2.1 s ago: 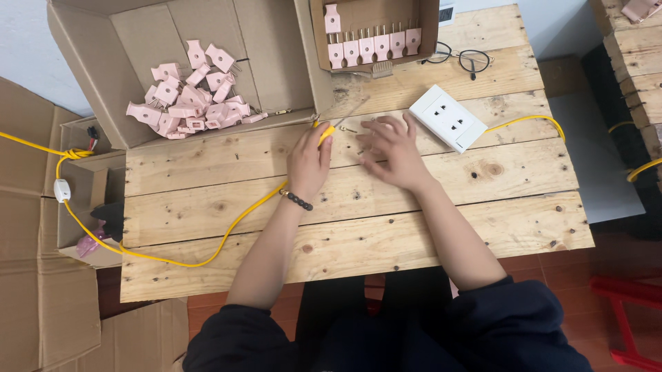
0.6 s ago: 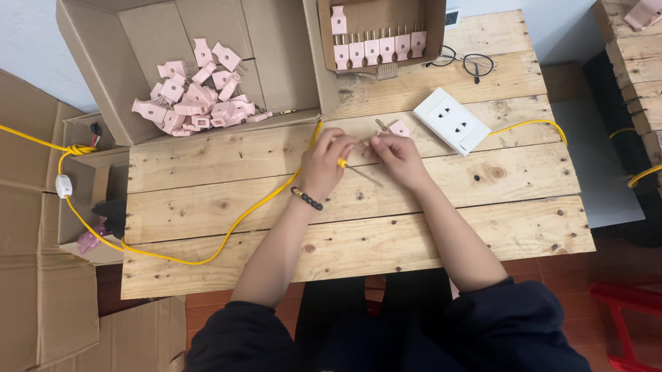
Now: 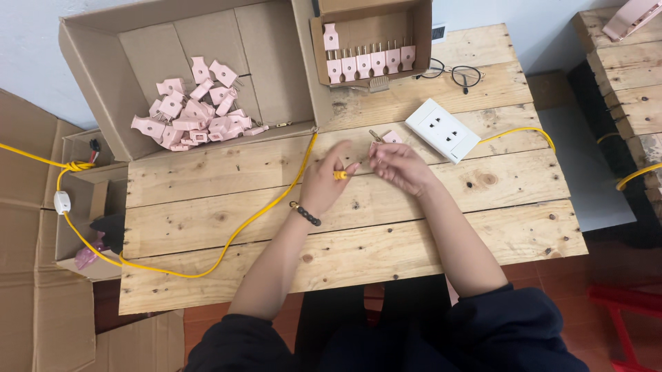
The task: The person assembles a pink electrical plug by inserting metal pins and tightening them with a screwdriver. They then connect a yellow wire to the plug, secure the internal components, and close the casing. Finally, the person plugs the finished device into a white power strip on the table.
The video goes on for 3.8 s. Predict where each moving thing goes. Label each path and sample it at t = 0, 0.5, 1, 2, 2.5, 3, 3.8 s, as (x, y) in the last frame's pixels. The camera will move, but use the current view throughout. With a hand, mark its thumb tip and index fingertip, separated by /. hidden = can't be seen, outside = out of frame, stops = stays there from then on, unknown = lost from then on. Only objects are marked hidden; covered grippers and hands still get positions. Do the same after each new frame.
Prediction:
yellow and blue screwdriver: (344, 175) (355, 156) (349, 155) (344, 154) (348, 154) (352, 163) (369, 187)
brass plug pin: (371, 157) (399, 129) (394, 133) (387, 137) (392, 135) (384, 140) (365, 159)
left hand: (356, 165)/(349, 142) (352, 166)/(351, 151) (343, 158)/(348, 151) (332, 149)/(337, 146) (343, 158)/(344, 140) (347, 156)/(350, 152) (363, 169)/(361, 158)
right hand: (374, 152)/(366, 151) (399, 124)/(394, 118) (395, 128)/(389, 123) (384, 135)/(385, 130) (389, 129)/(388, 126) (381, 134)/(382, 130) (365, 150)/(364, 144)

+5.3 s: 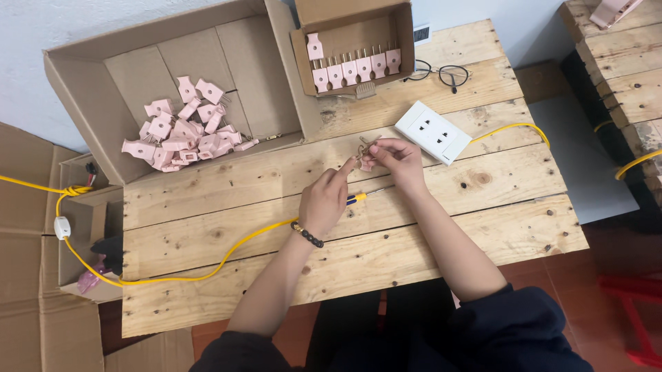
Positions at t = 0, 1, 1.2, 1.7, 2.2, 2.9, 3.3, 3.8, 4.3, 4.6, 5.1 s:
yellow cable with inline switch: (199, 278) (196, 285) (195, 290) (194, 297) (194, 297) (193, 296) (192, 296) (193, 296) (193, 298) stops
brass plug pin: (368, 149) (362, 155) (358, 157) (362, 159) (360, 160) (359, 161) (358, 163) (358, 165) (357, 166) (356, 166) (351, 170)
left hand: (341, 181)/(354, 159) (339, 177)/(350, 158) (345, 175)/(350, 157) (344, 174)/(352, 165) (346, 174)/(351, 173) (348, 173)/(351, 172) (347, 172)/(350, 170) (348, 175)/(351, 173) (346, 172)/(348, 169) stops
right hand: (368, 146)/(368, 142) (363, 153)/(362, 147) (360, 158)/(361, 149) (364, 153)/(364, 149) (362, 157)/(362, 152) (360, 156)/(360, 151) (358, 161)/(358, 158) (358, 161)/(356, 158) (357, 162)/(357, 159) (357, 162)/(356, 159) (351, 171)/(351, 166)

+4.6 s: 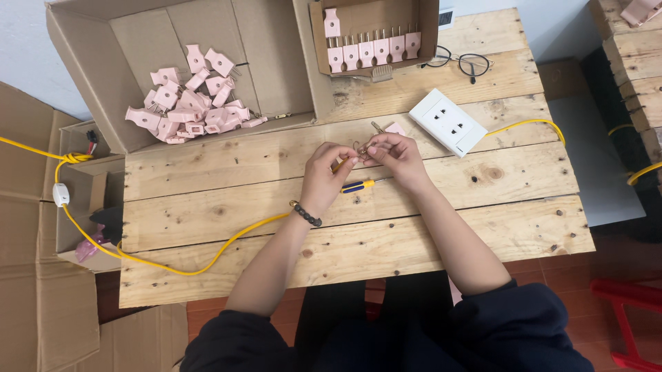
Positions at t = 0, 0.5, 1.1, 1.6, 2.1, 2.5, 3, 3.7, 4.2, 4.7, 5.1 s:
yellow and blue screwdriver: (371, 182) (371, 182) (371, 182) (371, 182) (371, 182) (371, 182) (371, 182) (359, 176) (350, 171) (338, 150) (333, 151)
yellow cable with inline switch: (192, 273) (192, 276) (193, 277) (191, 277) (193, 277) (193, 276) (192, 278) (193, 252) (192, 248) (194, 255) (194, 259)
brass plug pin: (364, 151) (359, 155) (358, 154) (359, 154) (358, 154) (360, 151) (357, 153) (376, 137) (387, 141) (387, 139) (383, 143)
left hand: (355, 156)/(356, 152) (353, 154)/(354, 151) (349, 154)/(350, 152) (355, 156)/(353, 154) (354, 156)/(352, 155) (353, 155)/(351, 154) (351, 156)/(350, 155) (373, 183)/(374, 174) (347, 163)/(357, 159) (333, 149)/(337, 142) (328, 146)/(332, 144)
right hand: (366, 147)/(365, 144) (359, 156)/(359, 150) (359, 154)/(358, 149) (360, 154)/(362, 149) (360, 156)/(363, 152) (365, 147)/(368, 145) (357, 158)/(364, 152) (379, 132)/(387, 131) (391, 132)/(395, 128) (384, 136)/(389, 128) (380, 138)/(385, 131)

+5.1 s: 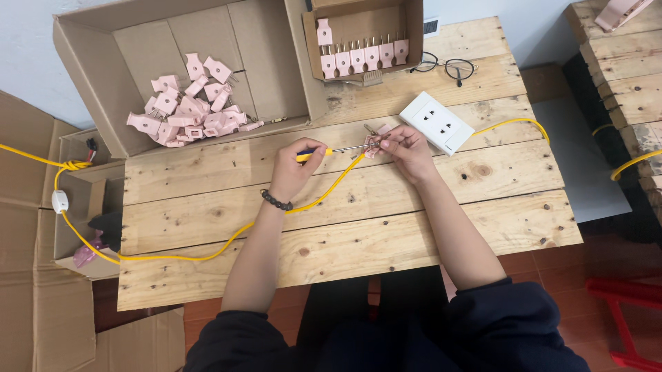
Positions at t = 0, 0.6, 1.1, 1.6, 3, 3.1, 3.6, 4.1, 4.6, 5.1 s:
brass plug pin: (378, 142) (375, 146) (376, 144) (377, 143) (363, 116) stops
left hand: (325, 146)/(328, 144) (329, 153)/(331, 149) (329, 147)/(333, 140) (330, 151)/(342, 148) (339, 155)/(334, 150) (337, 155)/(332, 151) (335, 160)/(330, 155) (336, 160)/(330, 154) (335, 159)/(329, 154) (340, 157)/(336, 149)
right hand: (375, 138)/(379, 131) (367, 144)/(371, 136) (368, 142)/(373, 134) (371, 139)/(376, 132) (377, 131)/(371, 125) (368, 141)/(363, 128) (367, 142)/(366, 123) (368, 142)/(370, 127) (368, 149)/(369, 132) (381, 137)/(376, 129)

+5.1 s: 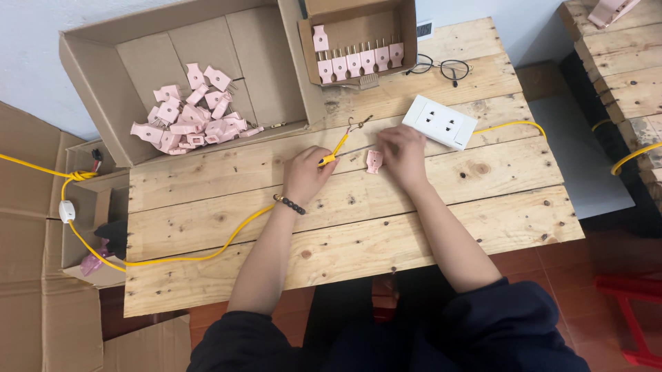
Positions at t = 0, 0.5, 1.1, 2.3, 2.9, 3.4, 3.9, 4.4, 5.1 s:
yellow and blue screwdriver: (334, 157) (345, 170) (345, 171) (349, 174) (349, 173) (349, 174) (351, 176) (353, 179) (341, 158)
brass plug pin: hidden (383, 135) (371, 146) (381, 141) stops
left hand: (338, 160)/(333, 152) (344, 172)/(343, 164) (344, 173)/(343, 166) (348, 177)/(346, 170) (347, 176)/(345, 167) (348, 176)/(346, 167) (349, 177)/(348, 170) (353, 181)/(351, 174) (338, 166)/(331, 158)
right hand: (378, 140)/(372, 132) (382, 133)/(379, 118) (367, 154)/(359, 143) (387, 126)/(384, 121) (384, 129)/(382, 121) (384, 132)/(382, 128) (381, 134)/(380, 127) stops

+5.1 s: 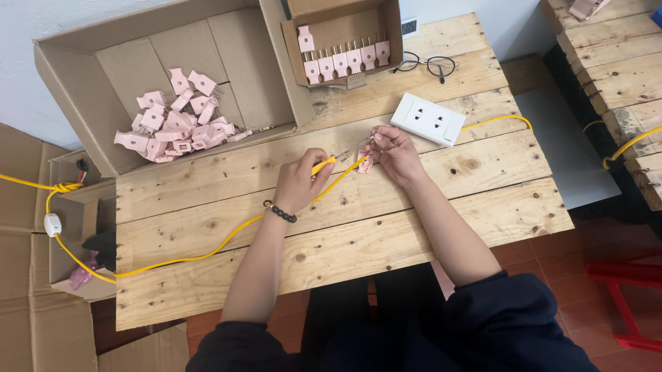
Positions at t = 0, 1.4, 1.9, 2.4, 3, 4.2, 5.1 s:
yellow and blue screwdriver: (334, 159) (328, 158) (329, 163) (319, 158) (323, 159) (328, 157) (332, 155)
left hand: (331, 167)/(324, 159) (323, 160)/(323, 159) (315, 155)/(321, 151) (320, 160)/(318, 154) (321, 162)/(318, 156) (327, 157)/(323, 148) (327, 156)/(336, 150)

